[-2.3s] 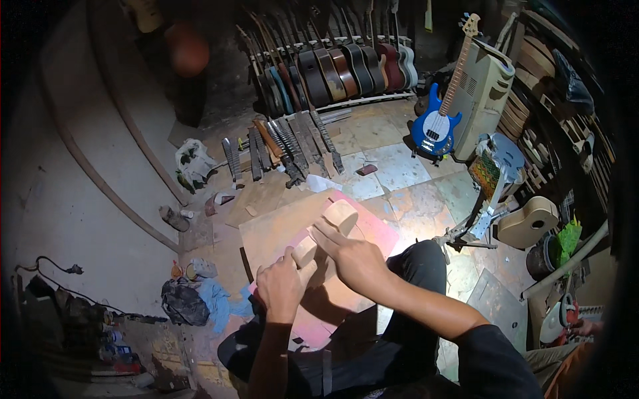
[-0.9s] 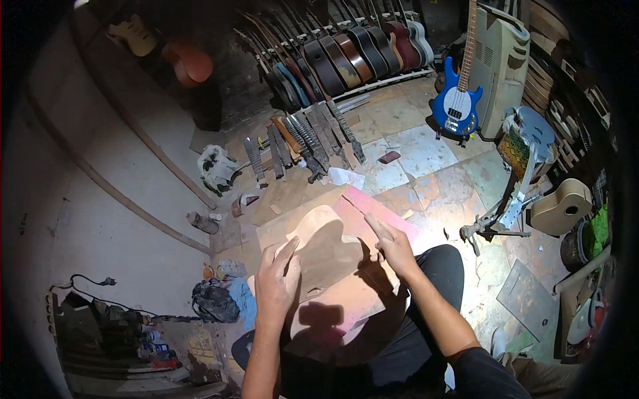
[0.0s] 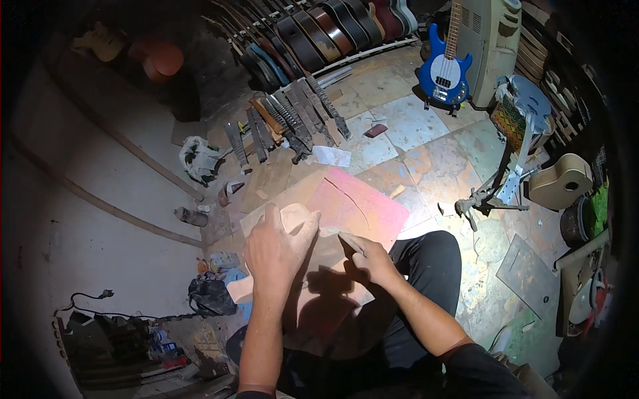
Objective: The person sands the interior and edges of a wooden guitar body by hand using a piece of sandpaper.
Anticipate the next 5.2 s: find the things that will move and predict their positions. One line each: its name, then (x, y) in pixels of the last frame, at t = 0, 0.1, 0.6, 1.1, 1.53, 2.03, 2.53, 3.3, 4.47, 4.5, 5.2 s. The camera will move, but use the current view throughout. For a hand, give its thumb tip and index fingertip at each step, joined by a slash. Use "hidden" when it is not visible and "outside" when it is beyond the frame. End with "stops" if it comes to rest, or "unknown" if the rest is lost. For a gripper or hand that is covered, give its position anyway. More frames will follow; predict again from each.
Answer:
unfinished wooden guitar body: (312, 265) (312, 267) (306, 270) (306, 281) (322, 263) (315, 270) (368, 269) (395, 282) (275, 298) stops
piece of sandpaper: (332, 232) (329, 234) (321, 230) (314, 231) (310, 242) (323, 241) hidden hidden (312, 266) (321, 256) hidden
left hand: (309, 219)/(278, 219) (306, 218)/(276, 221) (319, 261)/(288, 243) (305, 260)/(298, 236) (316, 262)/(292, 244) (337, 274)/(289, 236) (327, 270)/(266, 228) (353, 271)/(306, 230) (262, 304)/(243, 291) (261, 305)/(243, 292) (306, 272)/(287, 258)
right hand: (358, 256)/(343, 234) (354, 255)/(341, 231) (322, 246)/(309, 241) (330, 270)/(317, 235) (320, 273)/(300, 248) (338, 263)/(321, 247) (328, 257)/(319, 249) (342, 243)/(340, 240) (317, 282)/(304, 258) (321, 278)/(309, 253) (320, 280)/(291, 253)

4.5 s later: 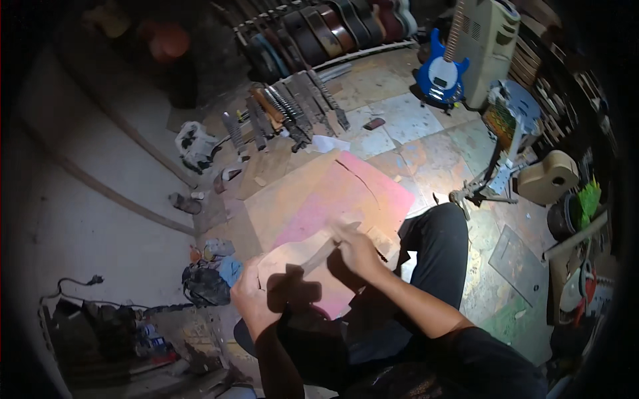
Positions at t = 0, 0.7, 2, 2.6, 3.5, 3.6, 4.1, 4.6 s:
unfinished wooden guitar body: (298, 261) (299, 261) (318, 235) (316, 242) (319, 232) (319, 231) (317, 229) (313, 217)
piece of sandpaper: (337, 225) hidden (291, 262) (282, 266) (295, 266) (297, 265) (306, 265) (300, 209)
left hand: (287, 268)/(267, 257) (336, 230)/(316, 218) (298, 261)/(270, 246) (281, 264)/(272, 255) (284, 261)/(274, 255) (286, 261)/(274, 256) (299, 265)/(275, 255) (305, 228)/(295, 223)
right hand: (338, 247)/(326, 223) (352, 236)/(326, 208) (324, 287)/(289, 271) (307, 291)/(281, 267) (305, 273)/(281, 246) (308, 275)/(284, 250) (338, 284)/(308, 263) (329, 242)/(307, 211)

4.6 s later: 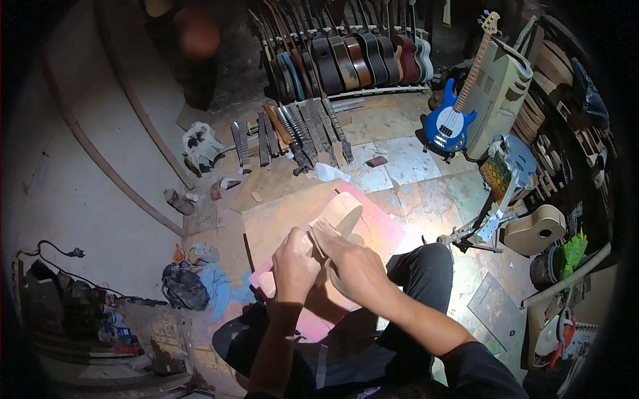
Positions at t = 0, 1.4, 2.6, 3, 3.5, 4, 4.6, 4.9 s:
unfinished wooden guitar body: (321, 237) (326, 246) (310, 236) (329, 247) (324, 249) (319, 247) stops
piece of sandpaper: (313, 226) (338, 221) (350, 194) (351, 232) (347, 232) (330, 229) (318, 231) (319, 226)
left hand: (312, 246)/(303, 240) (335, 253)/(315, 249) (319, 240)/(295, 233) (325, 240)/(302, 231) (301, 226)/(289, 231) (289, 223)/(280, 231) (273, 221)/(269, 234) (283, 224)/(277, 235)
right hand: (335, 262)/(320, 230) (364, 263)/(336, 231) (343, 219)/(347, 185) (353, 247)/(358, 226) (345, 245)/(347, 234) (344, 235)/(336, 236) (329, 250)/(332, 236) (326, 255)/(327, 232)

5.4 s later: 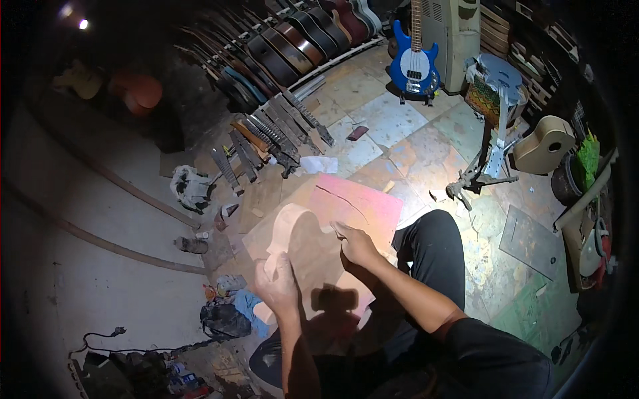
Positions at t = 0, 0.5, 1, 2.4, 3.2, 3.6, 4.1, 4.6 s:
unfinished wooden guitar body: (305, 261) (279, 268) (277, 282) (274, 277) (256, 298) (248, 308) (270, 301) (280, 296)
piece of sandpaper: (330, 228) (294, 217) (291, 250) (311, 209) (324, 240) (286, 242) (304, 223) (322, 222)
left hand: (280, 253)/(275, 261) (308, 259)/(285, 264) (294, 270)/(289, 264) (303, 269)/(279, 269) (288, 305)/(264, 303) (257, 301)/(266, 294) (312, 306)/(272, 296) (285, 304)/(274, 298)
right hand: (346, 238)/(332, 220) (322, 244)/(293, 222) (326, 270)/(291, 253) (325, 235)/(306, 212) (329, 252)/(324, 234) (284, 265)/(280, 235) (295, 234)/(292, 213) (312, 242)/(309, 221)

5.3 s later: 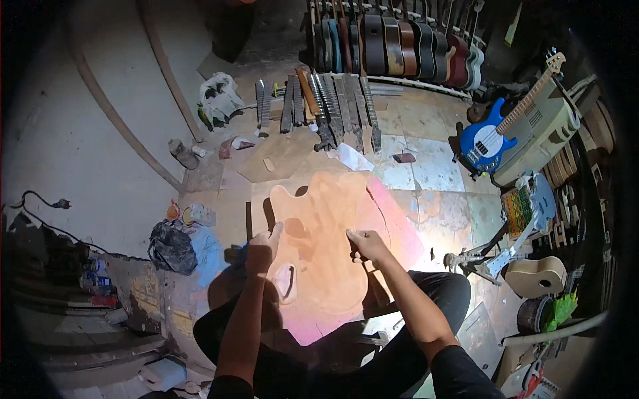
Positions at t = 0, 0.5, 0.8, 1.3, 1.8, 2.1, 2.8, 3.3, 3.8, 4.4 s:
unfinished wooden guitar body: (318, 244) (326, 255) (318, 253) stops
piece of sandpaper: (354, 237) (372, 242) (363, 258) (335, 276) (347, 285) (344, 290) (348, 293) (338, 290) (332, 290) (311, 235)
small wooden sanding block: (379, 286) (379, 286) (379, 286) (381, 283) (352, 269) (344, 280) (340, 285) (328, 283) (325, 289) (304, 235)
left hand: (280, 232)/(276, 234) (295, 243)/(279, 248) (297, 248)/(284, 246) (327, 276)/(322, 275) (341, 282)/(338, 276) (334, 279)/(325, 275) (338, 285)/(325, 272) (317, 287)/(310, 269) (308, 260)/(284, 243) (294, 250)/(285, 247)
right hand: (346, 229)/(356, 245) (372, 237)/(366, 240) (370, 262)/(365, 264) (379, 276)/(389, 267) (351, 277)/(353, 260) (345, 281)/(339, 268) (357, 276)/(338, 278) (331, 286)/(328, 275) (333, 303)/(328, 291) (309, 250)/(310, 239)

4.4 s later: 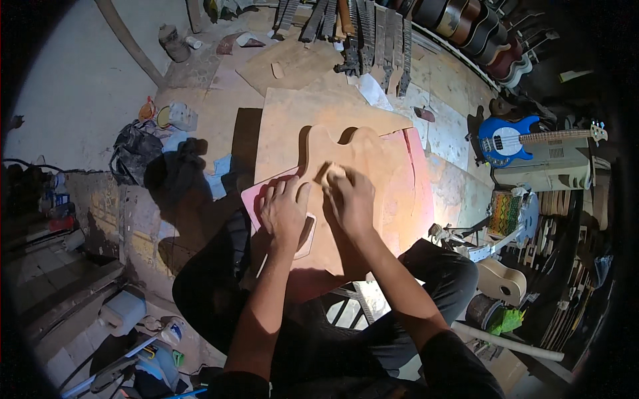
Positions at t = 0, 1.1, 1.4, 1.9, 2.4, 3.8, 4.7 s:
piece of sandpaper: (335, 176) (331, 176) (333, 208) (332, 173) (336, 226) (325, 152) (334, 183)
small wooden sanding block: (329, 175) (325, 176) (327, 207) (326, 173) (330, 226) (321, 151) (328, 182)
right hand: (329, 193)/(332, 181) (326, 190)/(329, 178) (328, 223)/(330, 211) (327, 198)/(331, 186) (329, 241)/(333, 230) (325, 171)/(328, 157) (331, 201)/(333, 187)

